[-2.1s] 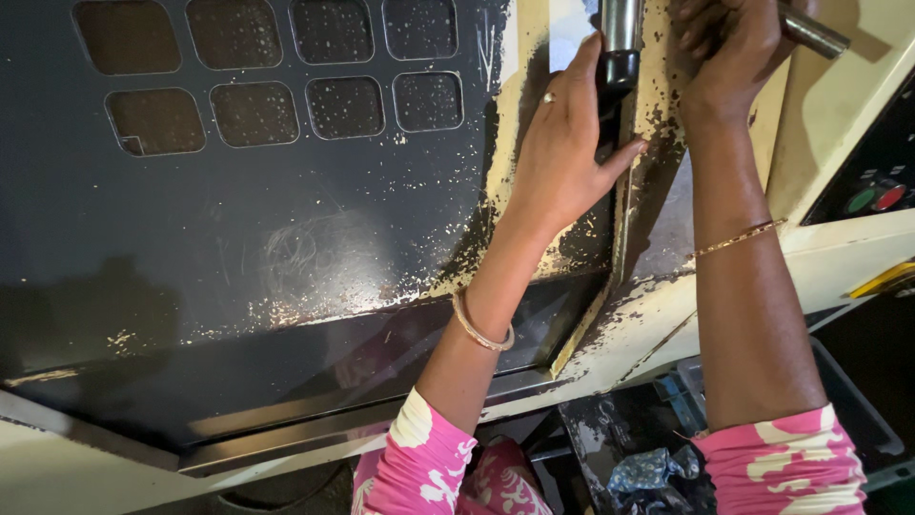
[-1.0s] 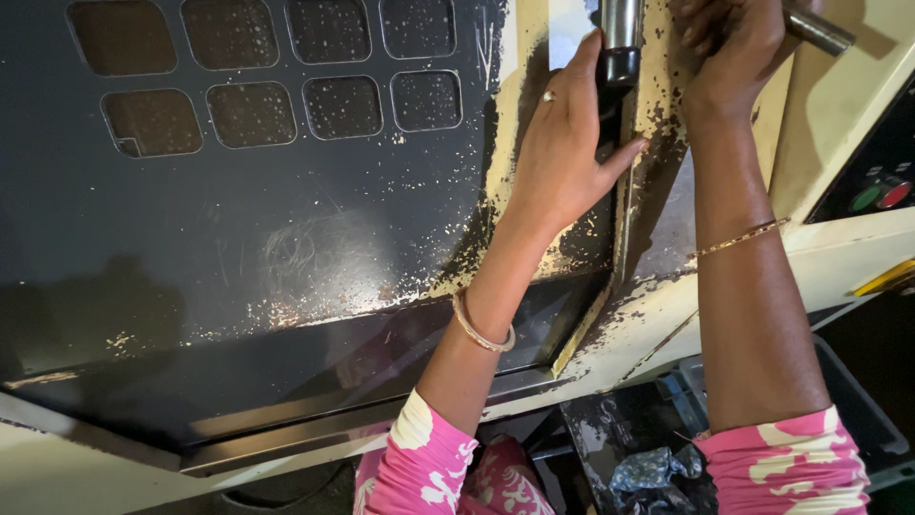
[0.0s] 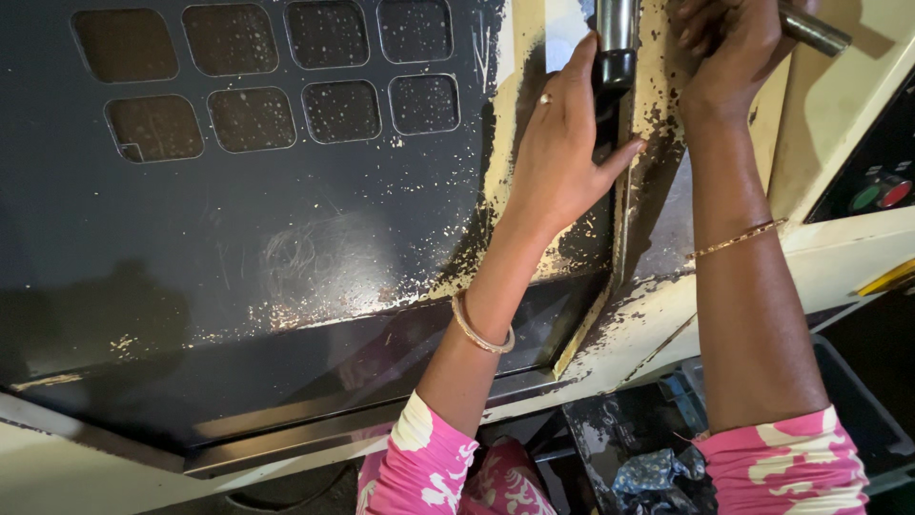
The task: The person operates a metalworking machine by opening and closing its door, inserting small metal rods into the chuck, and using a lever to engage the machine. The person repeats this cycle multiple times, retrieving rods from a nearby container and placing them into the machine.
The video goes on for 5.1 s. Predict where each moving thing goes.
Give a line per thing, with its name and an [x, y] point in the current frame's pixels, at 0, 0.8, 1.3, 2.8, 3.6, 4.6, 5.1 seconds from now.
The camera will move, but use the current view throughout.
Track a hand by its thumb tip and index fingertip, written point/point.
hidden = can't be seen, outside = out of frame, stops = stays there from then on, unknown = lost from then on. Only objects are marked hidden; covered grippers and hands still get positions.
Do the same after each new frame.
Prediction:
right hand: outside/[708, 13] outside/[705, 12] outside/[717, 22] outside/[696, 30] outside/[706, 28] stops

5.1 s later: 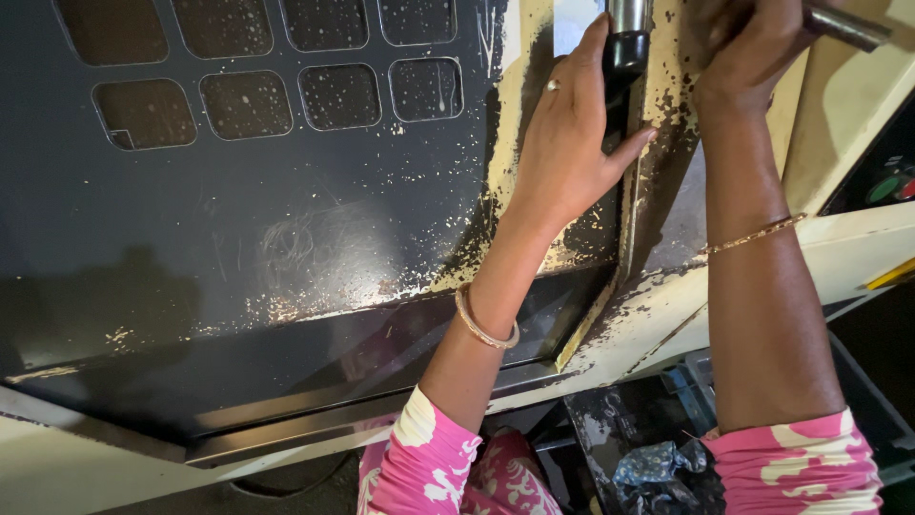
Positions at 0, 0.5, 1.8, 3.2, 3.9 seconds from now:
right hand: outside/[736, 11] outside/[716, 16] outside/[755, 9] outside/[745, 8] outside/[720, 4]

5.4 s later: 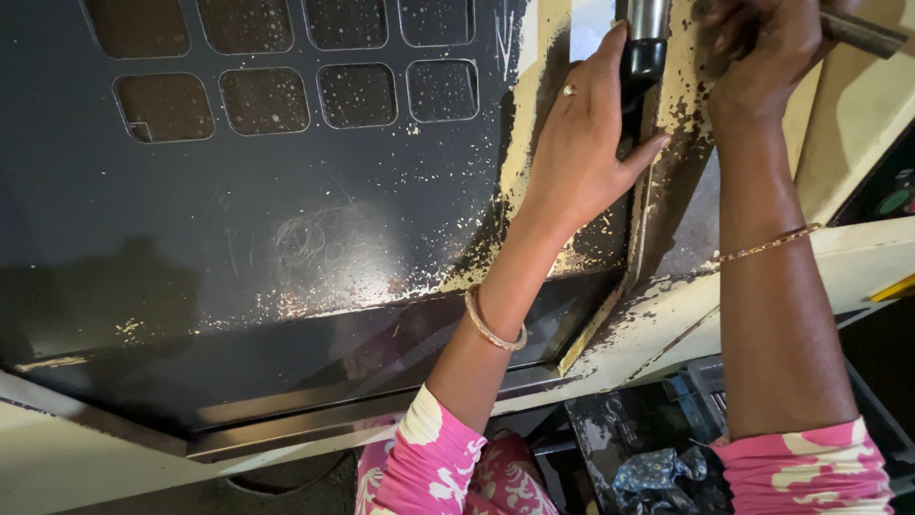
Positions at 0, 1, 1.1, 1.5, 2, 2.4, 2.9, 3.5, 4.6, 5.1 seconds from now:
right hand: outside/[738, 5] outside/[722, 19] outside/[722, 18] outside/[721, 12] outside/[729, 11] outside/[733, 14] outside/[732, 15] outside/[734, 17] outside/[727, 8] outside/[723, 13]

